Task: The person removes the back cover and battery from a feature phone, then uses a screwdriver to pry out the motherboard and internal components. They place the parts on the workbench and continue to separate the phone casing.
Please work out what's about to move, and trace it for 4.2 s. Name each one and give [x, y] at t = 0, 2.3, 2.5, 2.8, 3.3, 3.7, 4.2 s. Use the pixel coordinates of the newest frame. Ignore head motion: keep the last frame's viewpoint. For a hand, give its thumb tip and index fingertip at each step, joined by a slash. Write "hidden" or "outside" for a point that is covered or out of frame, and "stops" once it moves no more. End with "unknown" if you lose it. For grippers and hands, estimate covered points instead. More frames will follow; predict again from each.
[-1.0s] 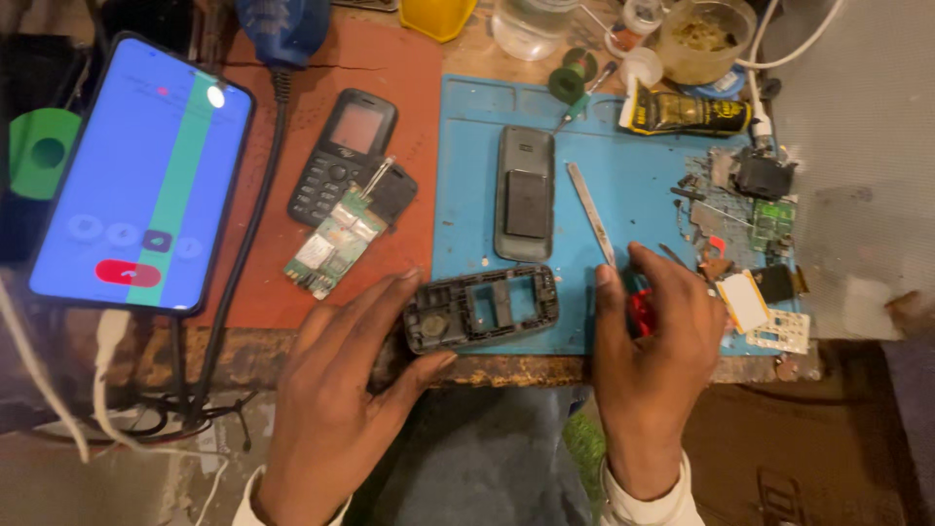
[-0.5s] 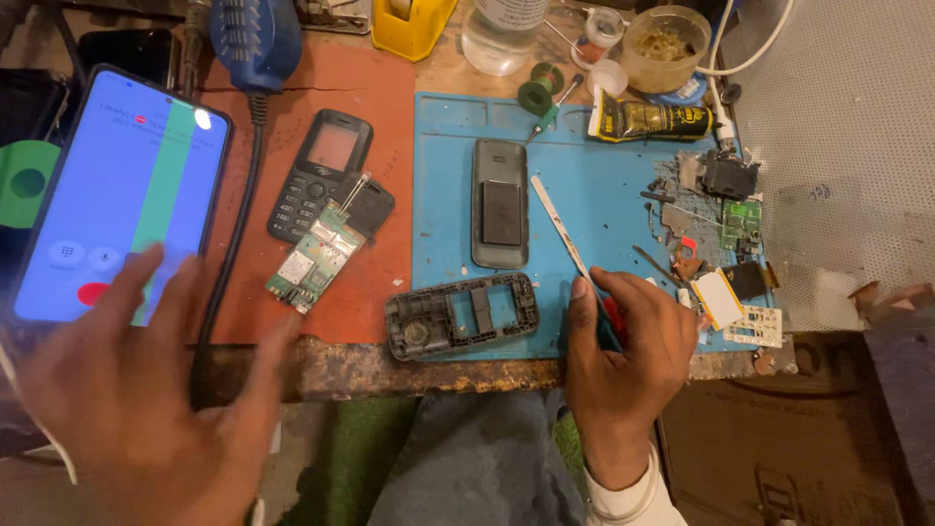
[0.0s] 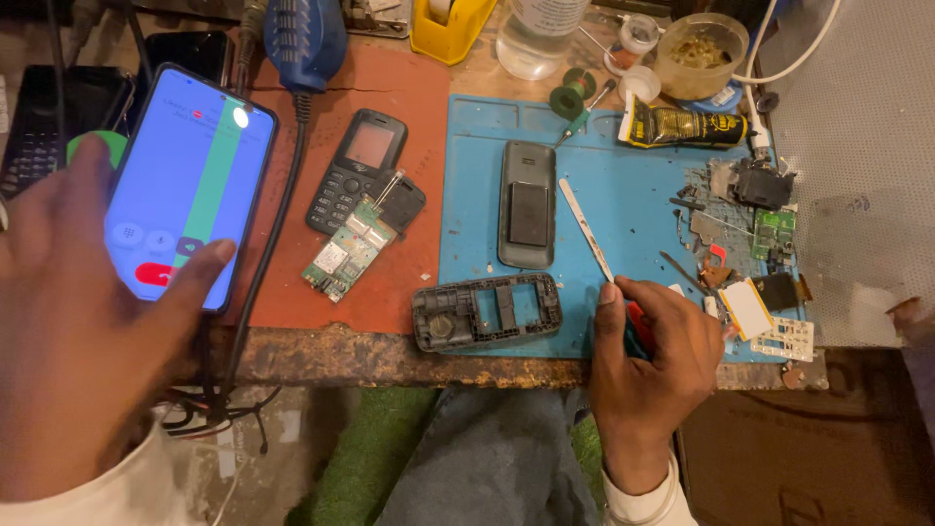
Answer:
white toothbrush with dark bristles: hidden hidden hidden hidden [637, 322] [573, 318] [521, 355]
smartphone with green-striped screen: [191, 187] [171, 187] stops
left hand: [229, 252]/[92, 144] [422, 306]/[411, 263] [421, 304]/[411, 267] [437, 310]/[411, 264] [449, 360]/[417, 258] [468, 369]/[411, 272] [460, 375]/[409, 267]

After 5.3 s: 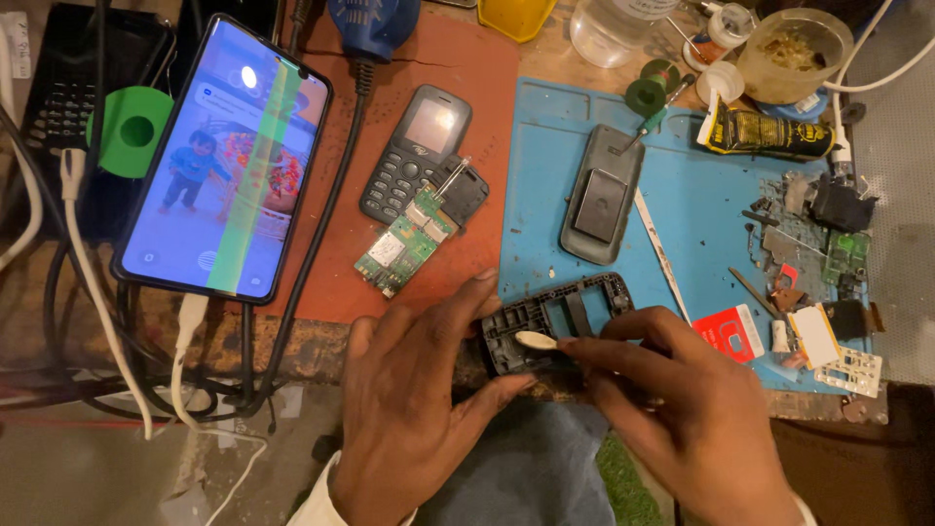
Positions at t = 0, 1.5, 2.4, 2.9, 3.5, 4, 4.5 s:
black plastic phone housing frame: [555, 324] [489, 296] [499, 301] [493, 301] [478, 317] [505, 301] [502, 305]
white toothbrush with dark bristles: [562, 346] [649, 420] [590, 496] [550, 465] [508, 459] [542, 465] [527, 490]
left hand: [523, 385]/[481, 268] [456, 343]/[402, 235] [466, 343]/[400, 236] [472, 341]/[399, 229] [469, 338]/[367, 224] [475, 335]/[371, 226] [477, 341]/[380, 233]
right hand: [584, 391]/[567, 349] [529, 334]/[510, 314] [532, 349]/[515, 328] [540, 333]/[521, 314] [507, 323]/[486, 310] [545, 334]/[519, 318] [539, 354]/[510, 332]

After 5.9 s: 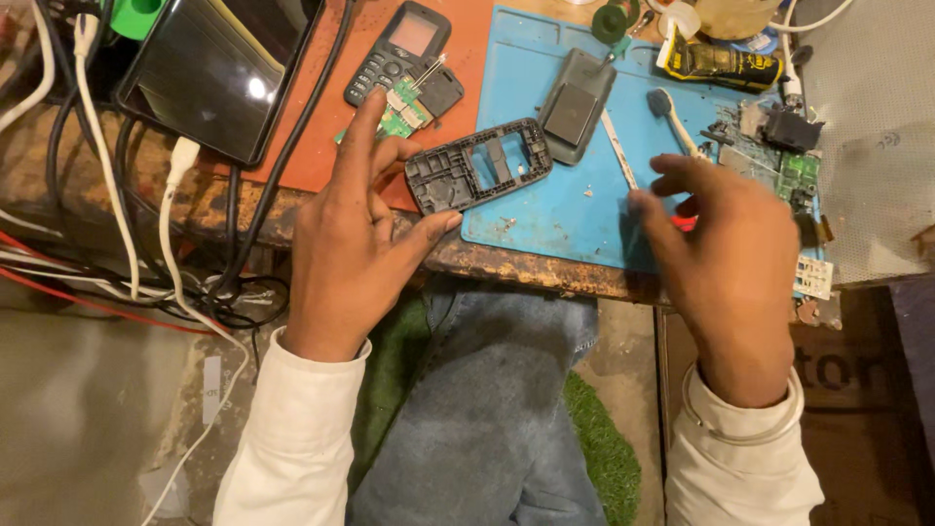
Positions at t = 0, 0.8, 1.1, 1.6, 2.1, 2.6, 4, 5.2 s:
black plastic phone housing frame: [479, 167] [478, 167] [471, 130] [415, 156] [457, 192] [443, 186] [440, 189] [492, 199]
long metal tweezers: [621, 156] [621, 156] [624, 164] [681, 155] [759, 116] [478, 248] [485, 253] [547, 239]
left hand: [453, 219]/[369, 91] [453, 227]/[378, 103] [429, 201]/[337, 89] [318, 106]/[363, 48] [362, 130]/[433, 67] [351, 173]/[414, 126] [357, 180]/[412, 146] [434, 131]/[521, 93]
right hand: [650, 204]/[669, 170] [637, 195]/[644, 140] [631, 198]/[647, 136] [686, 179]/[704, 135] [743, 148]/[755, 141] [462, 231]/[476, 223] [471, 236]/[477, 228] [522, 213]/[544, 209]

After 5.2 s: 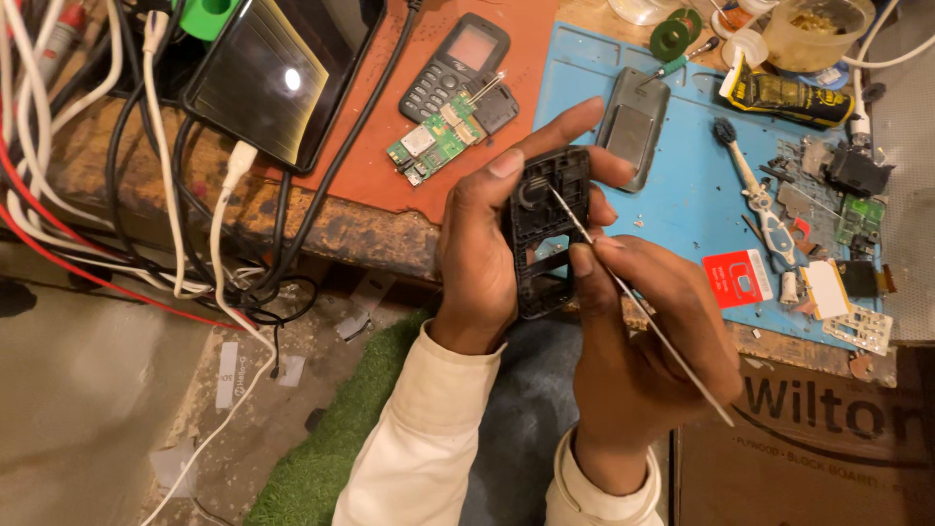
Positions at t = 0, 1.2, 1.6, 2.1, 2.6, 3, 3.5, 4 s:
black plastic phone housing frame: [548, 231] [548, 236] [551, 237] [555, 240] [561, 242] [565, 245] [551, 243] [557, 244]
long metal tweezers: [640, 304] [615, 339] [630, 312] [638, 313] [674, 327] [682, 325] [675, 299] [679, 304]
left hand: [497, 158]/[588, 124] [505, 183]/[594, 147] [504, 160]/[589, 138] [516, 168]/[598, 140] [531, 185]/[605, 149] [522, 181]/[601, 148] [499, 168]/[584, 136] [504, 173]/[584, 138]
right hand: [582, 250]/[608, 250] [586, 286]/[605, 264] [592, 269]/[606, 259] [593, 267]/[607, 256] [613, 257]/[636, 258] [621, 258]/[642, 252] [604, 243]/[622, 244] [597, 243]/[620, 240]

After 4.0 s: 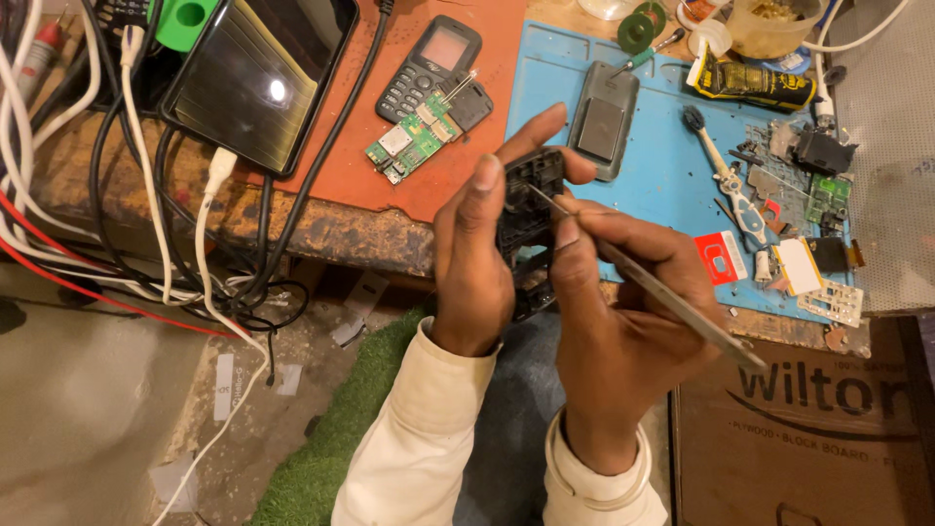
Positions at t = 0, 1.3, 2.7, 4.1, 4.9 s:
black plastic phone housing frame: [532, 231] [512, 231] [544, 238] [552, 182] [540, 189]
long metal tweezers: [647, 281] [650, 284] [681, 308] [621, 258] [676, 270]
left hand: [475, 164]/[553, 128] [434, 146]/[489, 161] [520, 192]/[532, 212] [569, 188]/[570, 159] [552, 182]/[546, 143]
right hand: [568, 227]/[590, 223] [585, 243]/[610, 236] [602, 258]/[633, 244] [587, 226]/[608, 212] [639, 237]/[656, 228]

